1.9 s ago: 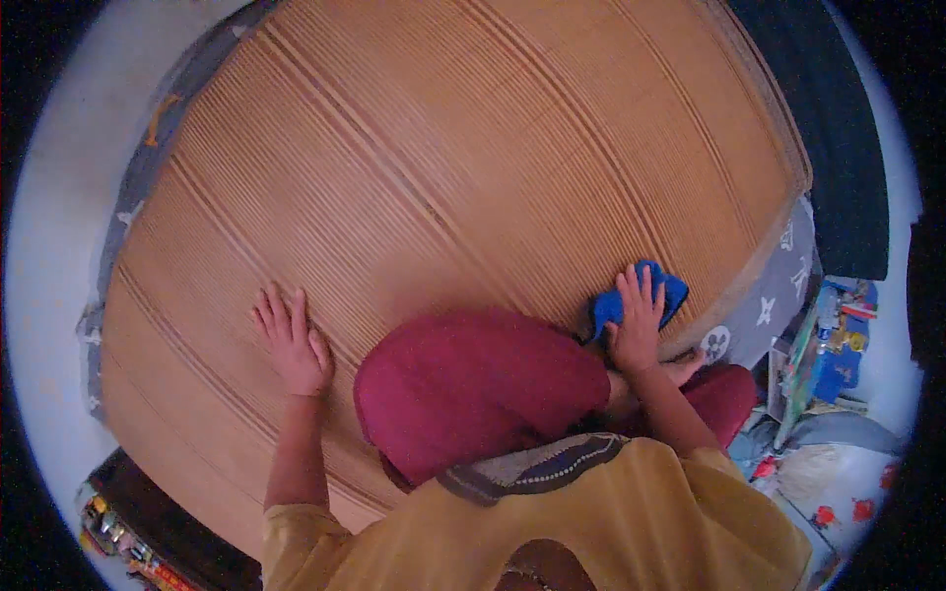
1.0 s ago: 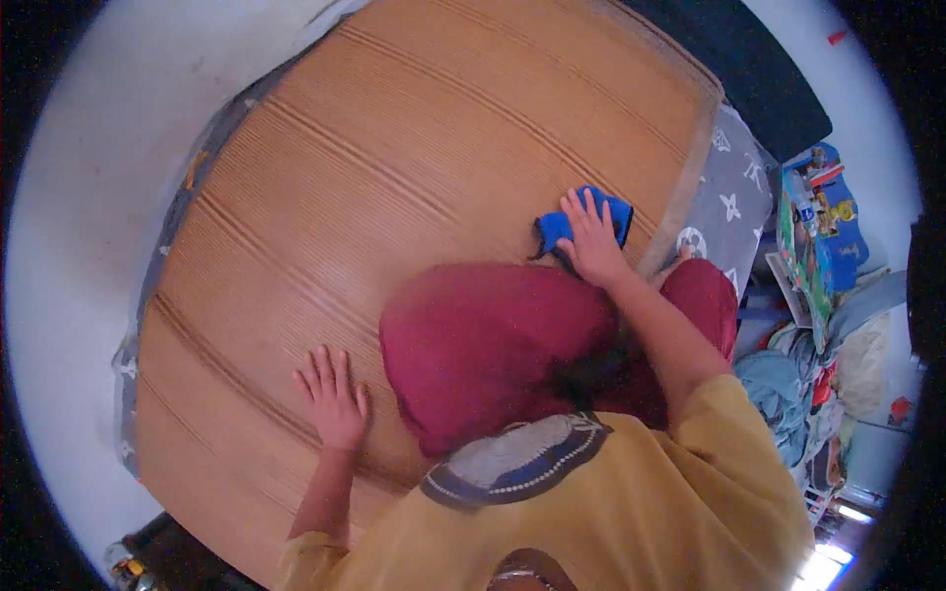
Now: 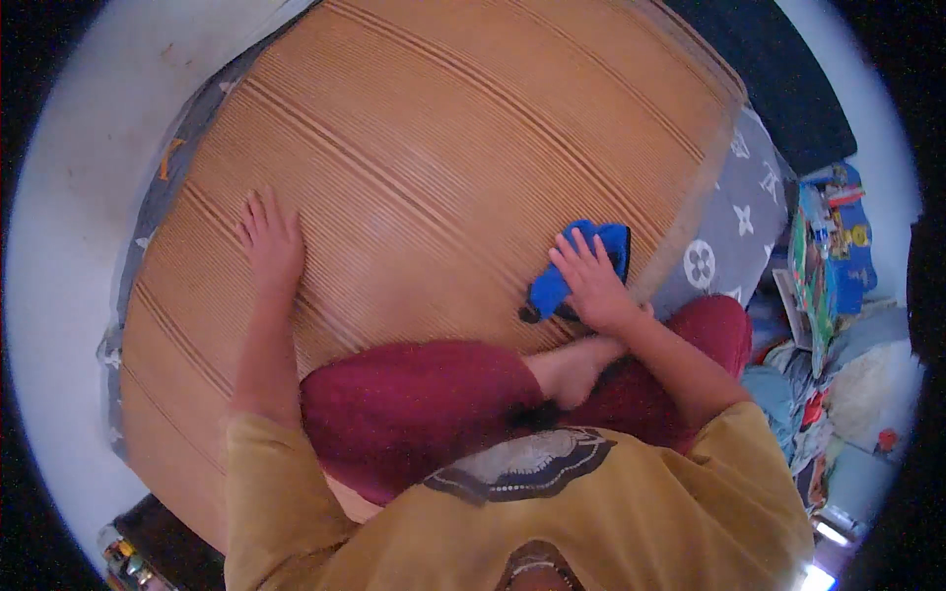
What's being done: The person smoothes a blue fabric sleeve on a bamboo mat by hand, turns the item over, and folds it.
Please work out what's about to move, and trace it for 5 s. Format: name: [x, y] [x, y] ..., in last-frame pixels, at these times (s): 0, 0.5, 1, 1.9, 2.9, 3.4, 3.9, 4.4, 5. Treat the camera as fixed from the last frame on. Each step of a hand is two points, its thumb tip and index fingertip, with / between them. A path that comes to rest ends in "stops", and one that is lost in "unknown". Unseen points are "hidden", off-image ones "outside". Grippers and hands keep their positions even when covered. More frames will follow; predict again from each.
blue and gray cloth with black trim: [582, 267] [358, 104] [304, 54] [586, 282] [327, 89] [593, 298] [637, 216] [583, 279] [314, 89]
left hand: [291, 212]/[266, 189] [308, 196]/[263, 197] [321, 164]/[275, 170] [352, 199]/[313, 190] [336, 181]/[297, 174] [325, 182]/[283, 164] [364, 198]/[303, 173] [367, 189]/[312, 170] [336, 176]/[310, 175]
right hand: [567, 299]/[551, 251] [342, 130]/[334, 98] [288, 70]/[292, 42] [583, 298]/[556, 260] [318, 108]/[306, 79] [583, 327]/[568, 277] [625, 205]/[640, 168] [578, 294]/[570, 253] [307, 93]/[290, 80]

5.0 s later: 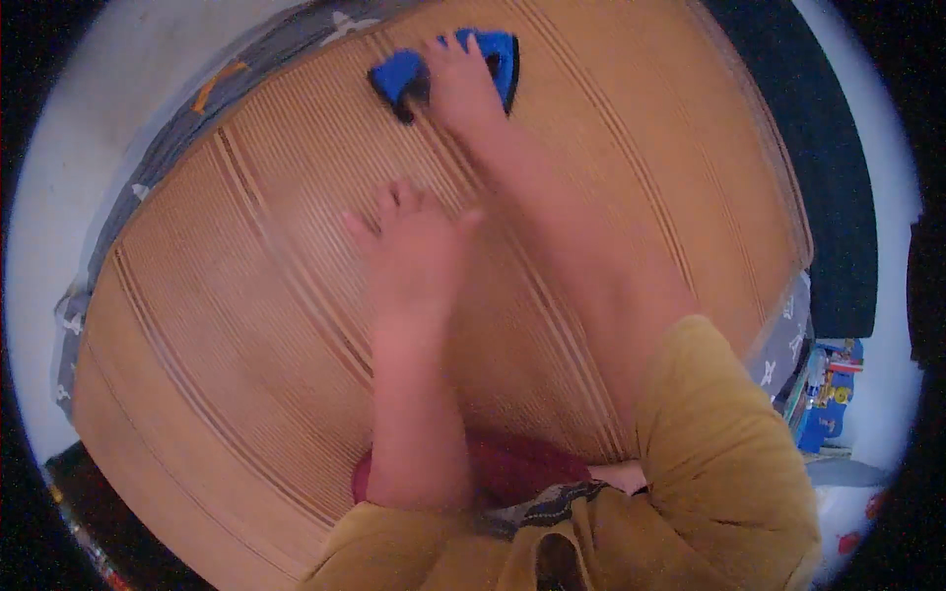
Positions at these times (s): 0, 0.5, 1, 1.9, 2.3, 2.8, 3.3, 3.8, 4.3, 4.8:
blue and gray cloth with black trim: [448, 74] [489, 117] [642, 415] [466, 91] [462, 64] [637, 397] [623, 368] [456, 84] [496, 116] [649, 409]
left hand: [464, 216]/[419, 192] [474, 211]/[416, 191] [468, 215]/[406, 160] [464, 201]/[422, 169] [480, 205]/[438, 150] [496, 215]/[464, 154] [503, 245]/[474, 181] [482, 220]/[442, 168] [486, 230]/[432, 162] [470, 221]/[432, 155]
right hand: [436, 74]/[422, 46] [482, 130]/[464, 95] [644, 435]/[625, 406] [443, 105]/[434, 64] [438, 79]/[436, 43] [633, 418]/[621, 391] [620, 381]/[612, 345] [441, 89]/[433, 52] [497, 131]/[476, 92] [652, 430]/[639, 396]

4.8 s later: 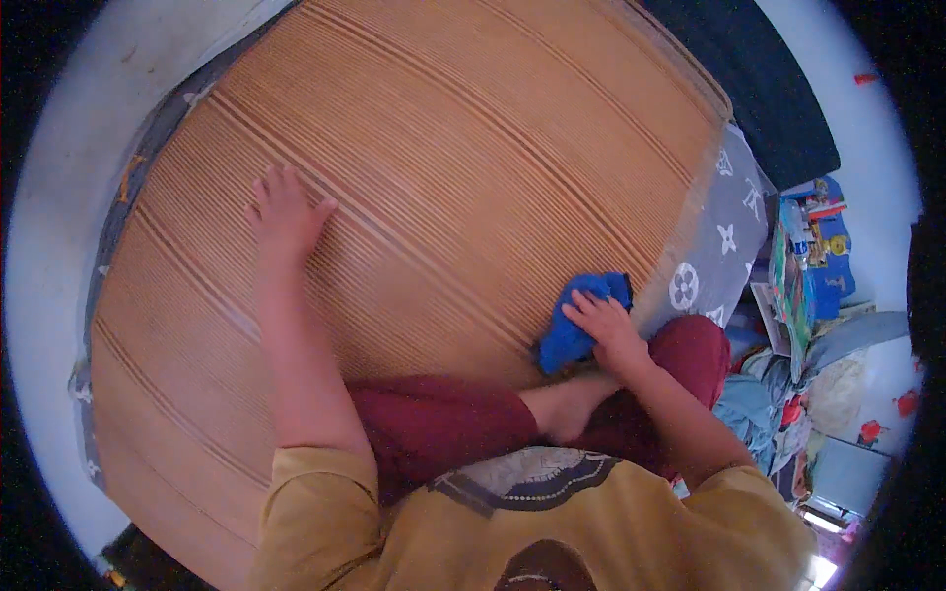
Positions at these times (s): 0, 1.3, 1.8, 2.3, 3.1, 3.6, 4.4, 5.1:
blue and gray cloth with black trim: [585, 318] [351, 99] [558, 335] [413, 264] [221, 128] [377, 229] [397, 241] [405, 238]
left hand: [328, 202]/[282, 166] [365, 215]/[300, 174] [340, 208]/[288, 169] [269, 274]/[244, 240] [271, 302]/[249, 260] [255, 281]/[231, 252] [250, 415]/[229, 393] unknown
right hand: [601, 340]/[565, 307] [356, 113]/[330, 92] [567, 349]/[527, 329] [406, 269]/[368, 244] [209, 131]/[196, 119] [385, 238]/[345, 217] [516, 456]/[526, 449] [330, 245]/[357, 189]

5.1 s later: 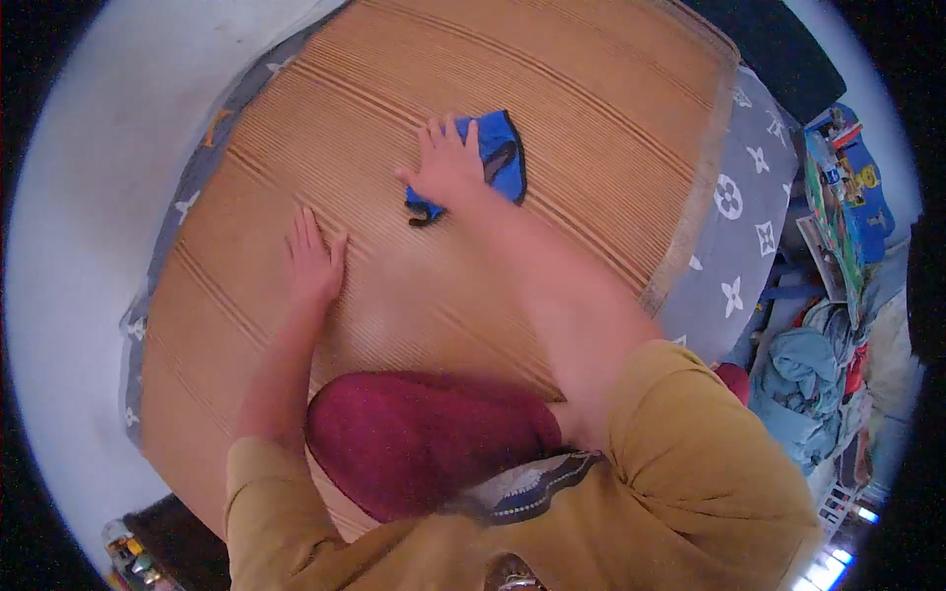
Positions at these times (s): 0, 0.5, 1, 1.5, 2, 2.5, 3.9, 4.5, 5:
blue and gray cloth with black trim: [470, 165] [591, 257] [631, 298] [402, 120] [418, 139] [639, 298] [429, 145] [626, 276] [374, 106]
right hand: [404, 168]/[426, 124] [542, 275]/[543, 221] [598, 315]/[599, 263] [363, 137]/[354, 110] [392, 152]/[375, 132] [625, 321]/[603, 288] [408, 163]/[385, 148] [613, 294]/[587, 270] [345, 118]/[329, 113]

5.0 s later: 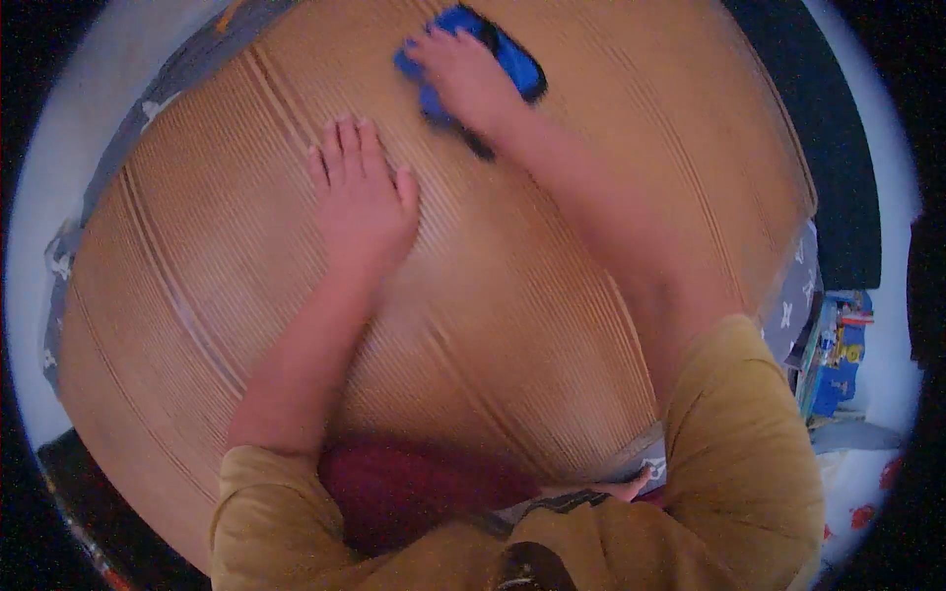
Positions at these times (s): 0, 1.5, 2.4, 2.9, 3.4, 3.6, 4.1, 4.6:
blue and gray cloth with black trim: [470, 71] [618, 214] [625, 237] [620, 392] [427, 49] [416, 14] [539, 242] [619, 417]
left hand: [396, 164]/[359, 120] [386, 161]/[349, 119] [391, 149]/[355, 110] [399, 146]/[361, 107] [412, 157]/[369, 115] [406, 150]/[363, 108] [371, 124]/[349, 88] [375, 125]/[351, 89]
right hand: [427, 68]/[408, 49] [594, 214]/[576, 181] [604, 242]/[590, 208] [602, 403]/[590, 376] [387, 51]/[368, 32] [361, 1]/outside [512, 254]/[483, 224] [597, 423]/[588, 401]

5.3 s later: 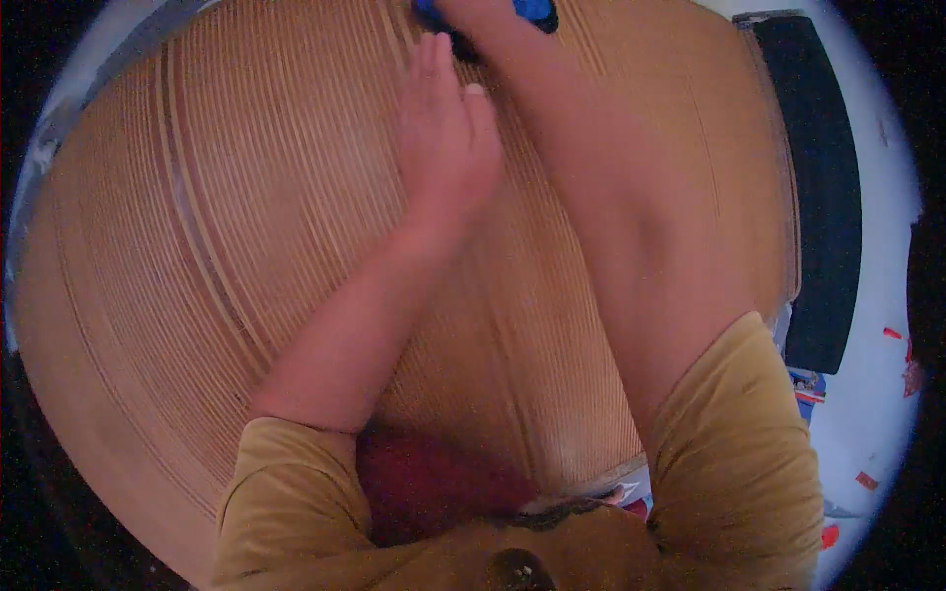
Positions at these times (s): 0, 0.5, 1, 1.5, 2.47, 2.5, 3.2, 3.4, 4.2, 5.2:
blue and gray cloth with black trim: [485, 12] [561, 234] [641, 393] [650, 300] [611, 231] [613, 233] [592, 305] [575, 297] [581, 409] [556, 147]
left hand: [470, 87]/[437, 40] [453, 89]/[424, 44] [435, 69]/[427, 37] [609, 287]/[614, 262] [546, 204]/[560, 184] [546, 184]/[561, 164] [536, 232]/[544, 181] [491, 126]/[478, 105] [444, 86]/[426, 78] [404, 59]/[398, 49]
right hand: outside [535, 242]/[516, 206] [620, 383]/[633, 346] [699, 291]/[670, 252] [675, 255]/[674, 244] [687, 247]/[684, 238] [694, 296]/[701, 271] [603, 294]/[624, 245] [537, 430]/[546, 393] [512, 159]/[521, 107]

